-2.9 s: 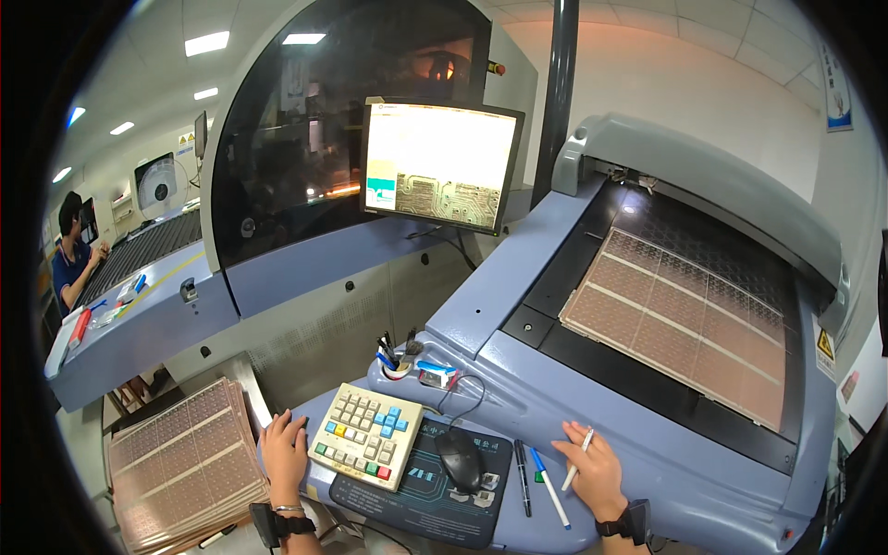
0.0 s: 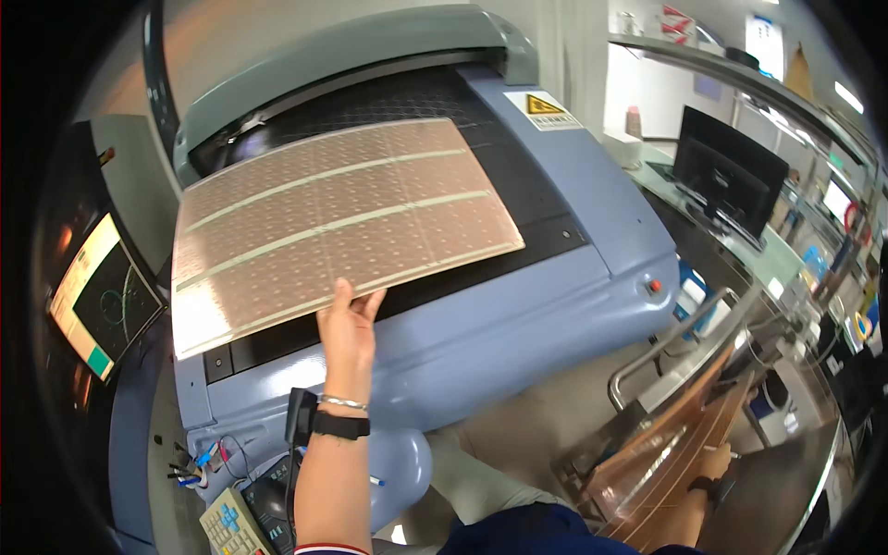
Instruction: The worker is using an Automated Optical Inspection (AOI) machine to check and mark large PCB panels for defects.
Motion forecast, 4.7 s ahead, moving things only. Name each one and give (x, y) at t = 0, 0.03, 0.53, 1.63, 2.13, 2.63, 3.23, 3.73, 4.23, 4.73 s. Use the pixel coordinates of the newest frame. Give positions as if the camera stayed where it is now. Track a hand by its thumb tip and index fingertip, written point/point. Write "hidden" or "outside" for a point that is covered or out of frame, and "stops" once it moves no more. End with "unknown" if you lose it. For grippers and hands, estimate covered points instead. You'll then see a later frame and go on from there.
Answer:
copper PCB panel: (333, 222) (333, 223) (337, 206) (336, 225) (350, 215) stops
slim white craft knife: (712, 448) (715, 446) (622, 227) (497, 202) (398, 261) (370, 411) (397, 460) (406, 472) (401, 473) hidden
left hand: (340, 277)/(350, 274) (343, 274)/(353, 272) (358, 252)/(366, 253) (300, 321)/(292, 299) outside outside stops
right hand: (712, 445)/(719, 443) (708, 441)/(718, 438) (599, 212)/(595, 193) (486, 197)/(483, 189) (385, 270)/(368, 252) (362, 411)/(339, 410) (398, 480)/(373, 482) (394, 473)/(379, 474) (398, 470)/(377, 470) (673, 391)/(671, 381)

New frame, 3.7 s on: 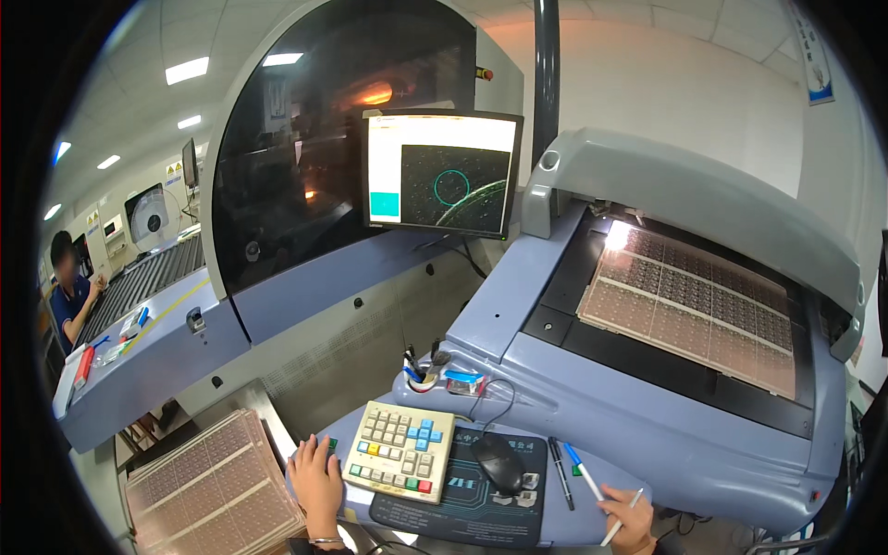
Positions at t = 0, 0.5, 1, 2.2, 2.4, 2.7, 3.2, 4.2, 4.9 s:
slim white craft knife: (623, 516) (614, 515) hidden hidden hidden hidden hidden hidden (710, 335)
left hand: (333, 461)/(325, 441) (325, 464)/(322, 447) (329, 459)/(325, 443) (320, 450)/(317, 435) (319, 446)/(315, 430) (311, 444)/(306, 427) (314, 446)/(310, 429) (332, 455)/(327, 439) (315, 455)/(311, 437)
right hand: (610, 511)/(603, 504) (610, 511)/(602, 500) outside outside/(730, 550) (719, 552)/(721, 544) (710, 550)/(711, 541) (704, 545)/(706, 536) outside (690, 346)/(696, 321)

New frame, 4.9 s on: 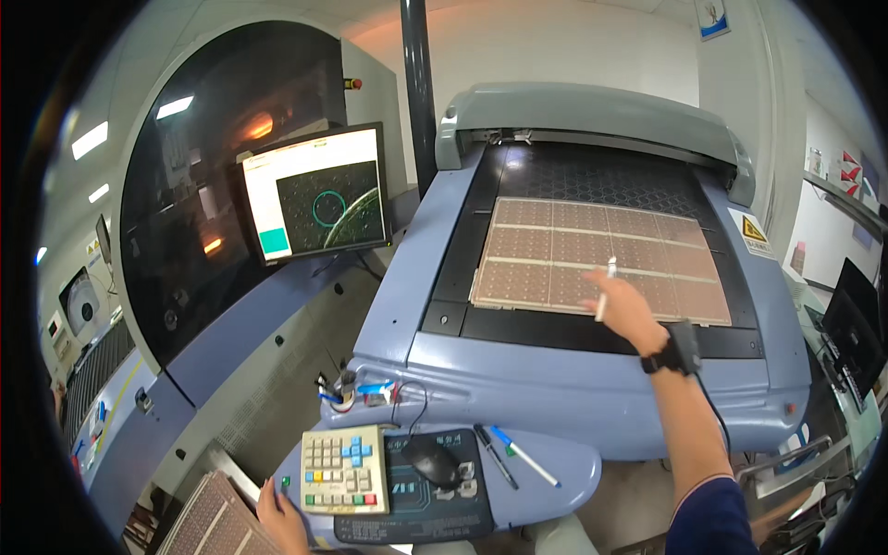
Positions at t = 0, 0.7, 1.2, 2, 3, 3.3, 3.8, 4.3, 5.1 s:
copper PCB panel: (599, 257) (602, 241) (742, 168) (605, 241) (586, 264) stops
slim white craft knife: (606, 289) (583, 258) (823, 249) (704, 295) (679, 364) (600, 408) (565, 424) (561, 427) (557, 430)
left hand: (279, 498)/(270, 482) (239, 480)/(226, 460) (368, 276)/(381, 242) (528, 301)/(528, 282) (308, 419)/(306, 405) (288, 476)/(288, 469) (293, 492)/(290, 483) (292, 495)/(286, 484) (289, 498)/(283, 487)
right hand: (587, 304)/(588, 278) (582, 261)/(569, 244) (815, 213)/(814, 208) (689, 271)/(680, 269) (669, 358)/(665, 340) (592, 401)/(578, 391) (556, 419)/(540, 410) (555, 424)/(539, 418) (549, 429)/(534, 420)

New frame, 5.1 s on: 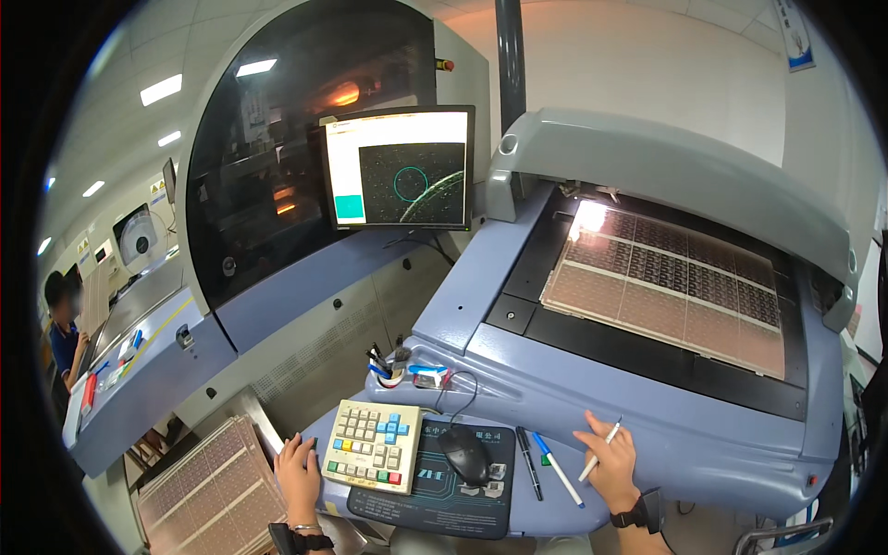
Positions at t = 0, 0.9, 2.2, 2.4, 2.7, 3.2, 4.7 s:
slim white craft knife: (601, 451) (606, 449) (585, 468) (559, 480) (509, 494) (548, 522) (619, 210)
white marker with blue end: (561, 473) (561, 473) (559, 459) (507, 478) (450, 507) (551, 518) (622, 213)
blue marker cap: (540, 443) (540, 443) (542, 443) (476, 468) hidden hidden hidden
left hand: (312, 456)/(310, 444) (315, 453)/(313, 441) (305, 451)/(303, 435) (352, 473)/(343, 446) (434, 516)/(433, 503) (491, 540)/(493, 529) (436, 500)/(430, 491)
right hand: (594, 449)/(582, 437) (599, 446)/(587, 436) (571, 474)/(572, 458) (532, 491)/(528, 476) (478, 514)/(467, 494) (504, 530)/(513, 533) (611, 210)/(609, 210)

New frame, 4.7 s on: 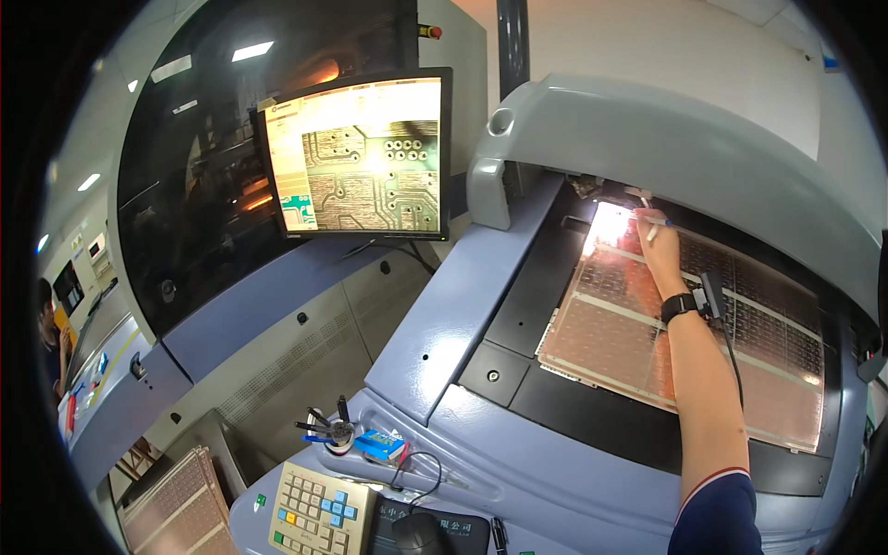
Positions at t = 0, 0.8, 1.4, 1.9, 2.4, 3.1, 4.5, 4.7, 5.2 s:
slim white craft knife: (648, 216) (652, 216) (652, 216) (654, 215) (654, 216) (690, 244) outside outside outside
white marker with blue end: (653, 222) (654, 220) (654, 220) (654, 220) (657, 221) (681, 234) outside outside outside
right hand: (638, 215)/(635, 215) (641, 215)/(639, 217) (640, 216)/(637, 217) (641, 214)/(639, 216) (643, 217)/(640, 217) (675, 228)/(669, 227) outside outside outside

